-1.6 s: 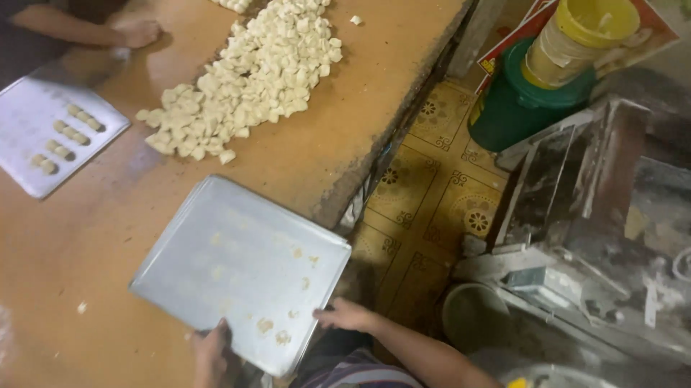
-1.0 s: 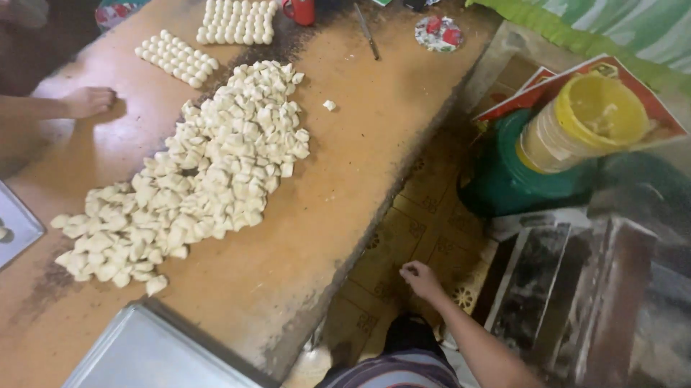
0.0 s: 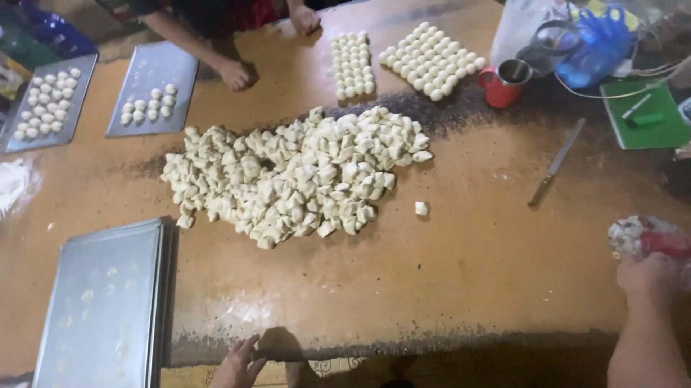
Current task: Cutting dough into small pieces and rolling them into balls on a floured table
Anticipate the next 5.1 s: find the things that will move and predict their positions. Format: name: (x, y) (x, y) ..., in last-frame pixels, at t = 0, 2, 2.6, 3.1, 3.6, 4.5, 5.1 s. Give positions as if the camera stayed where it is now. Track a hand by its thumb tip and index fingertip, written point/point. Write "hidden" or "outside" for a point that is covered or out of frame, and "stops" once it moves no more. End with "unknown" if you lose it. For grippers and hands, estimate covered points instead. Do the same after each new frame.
red and white patterned cloth: (651, 239) (263, 295) outside hidden hidden hidden hidden
small dough piece: hidden hidden (254, 249) (252, 278) (208, 311) (229, 305) (207, 300)
small dough piece: hidden hidden hidden (301, 224) (327, 319) (284, 303) (281, 288)
left hand: (267, 360)/(260, 332) (243, 278)/(243, 262) (262, 248)/(257, 240) (263, 283)/(260, 279) (224, 308)/(233, 295) (242, 302)/(249, 300) (224, 301)/(231, 295)
right hand: (627, 251)/(660, 261) (279, 310)/(276, 307) outside (298, 225)/(306, 225) (322, 318)/(323, 305) (278, 298)/(276, 292) (269, 291)/(266, 284)

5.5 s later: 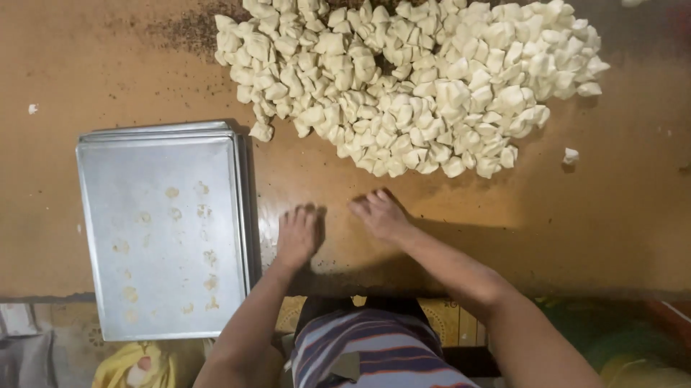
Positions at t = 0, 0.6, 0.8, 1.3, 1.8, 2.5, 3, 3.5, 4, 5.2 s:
small dough piece: (300, 224) (304, 183) (306, 204) (170, 164) (177, 170) stops
small dough piece: (375, 208) (345, 179) (360, 203) (194, 164) (198, 170) stops
small dough piece: (261, 131) (261, 131) (261, 131) (261, 131) (261, 131) (271, 124) (334, 203) (323, 227) (288, 221) (178, 189)
small dough piece: hidden hidden hidden hidden hidden (380, 240) (399, 201) (365, 233) (372, 211) (206, 191)
left hand: (319, 221)/(323, 212) (321, 177)/(316, 169) (324, 217)/(326, 203) (199, 165)/(194, 155) (114, 203)/(109, 209) (264, 130)/(261, 112) (352, 199)/(347, 195) (338, 221)/(339, 206) (312, 216)/(314, 208) (235, 186)/(230, 175)
right hand: (356, 211)/(350, 203) (321, 175)/(326, 164) (357, 212)/(350, 196) (204, 173)/(199, 158) (234, 176)/(246, 155) (374, 241)/(376, 230) (380, 196)/(386, 196) (351, 217)/(353, 215) (349, 216)/(347, 211) (335, 113)/(346, 99)

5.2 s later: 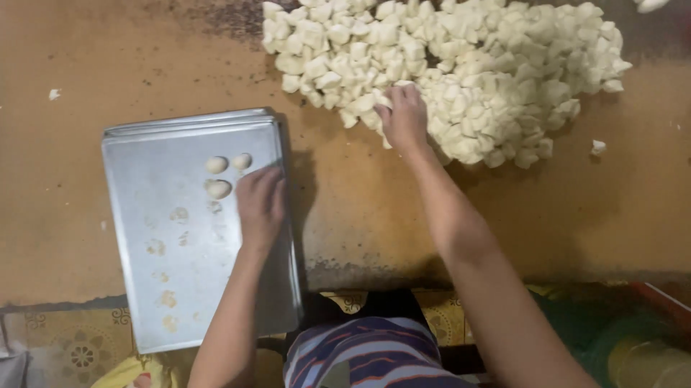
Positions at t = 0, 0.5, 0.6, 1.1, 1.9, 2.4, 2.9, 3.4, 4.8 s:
small dough piece: hidden (335, 173) (331, 233) (351, 218) (348, 216) (331, 199) (225, 208) (230, 204) (230, 204)
small dough piece: (387, 102) (448, 258) (450, 285) (436, 245) (401, 216) (397, 207) (252, 209) (259, 203) (259, 203)
small dough piece: hidden hidden hidden hidden hidden hidden hidden (354, 115) (418, 214)
left hand: (278, 181)/(275, 169) (347, 168)/(349, 155) (343, 213)/(337, 204) (358, 219)/(368, 206) (360, 203)/(361, 198) (342, 206)/(350, 196) (238, 205)/(231, 194) (331, 149)/(333, 141) (356, 217)/(359, 212)
right hand: (374, 108)/(386, 94) (434, 257)/(437, 261) (434, 264)/(441, 266) (417, 234)/(414, 235) (380, 213)/(376, 211) (388, 209)/(388, 194) (255, 211)/(251, 196) (347, 135)/(350, 126) (399, 216)/(396, 211)

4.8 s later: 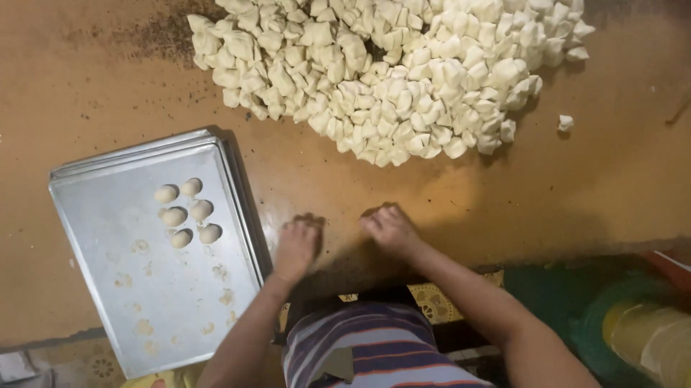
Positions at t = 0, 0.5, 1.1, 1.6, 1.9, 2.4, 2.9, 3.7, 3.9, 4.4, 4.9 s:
small dough piece: (301, 234) (302, 228) (188, 276) (198, 269) stops
small dough piece: (381, 222) (368, 219) (225, 264) stops
small dough piece: hidden hidden hidden (371, 120) (309, 250) (309, 253) (311, 204) (305, 237) (231, 289) (209, 288) (209, 288)
small dough piece: hidden hidden hidden (414, 146) (412, 266) (411, 242) (389, 201) (357, 226) (269, 272) (259, 280) (246, 291)
small dough piece: hidden hidden hidden hidden hidden hidden hidden hidden hidden (392, 145) (432, 221)
left hand: (320, 231)/(324, 225) (311, 240)/(314, 224) (206, 281)/(176, 263) (378, 134)/(374, 115) (326, 241)/(320, 237) (326, 252)/(332, 242) (329, 203)/(331, 191) (310, 245)/(315, 228) (240, 293)/(238, 282) (250, 269)/(241, 259) (383, 158)/(382, 143)
right hand: (365, 223)/(361, 219) (364, 225)/(360, 207) (276, 254)/(276, 243) (402, 148)/(411, 145) (402, 258)/(407, 260) (390, 236)/(391, 230) (374, 202)/(369, 197) (360, 229)/(355, 210) (284, 273)/(275, 260) (373, 155)/(371, 155) (441, 227)/(437, 229)

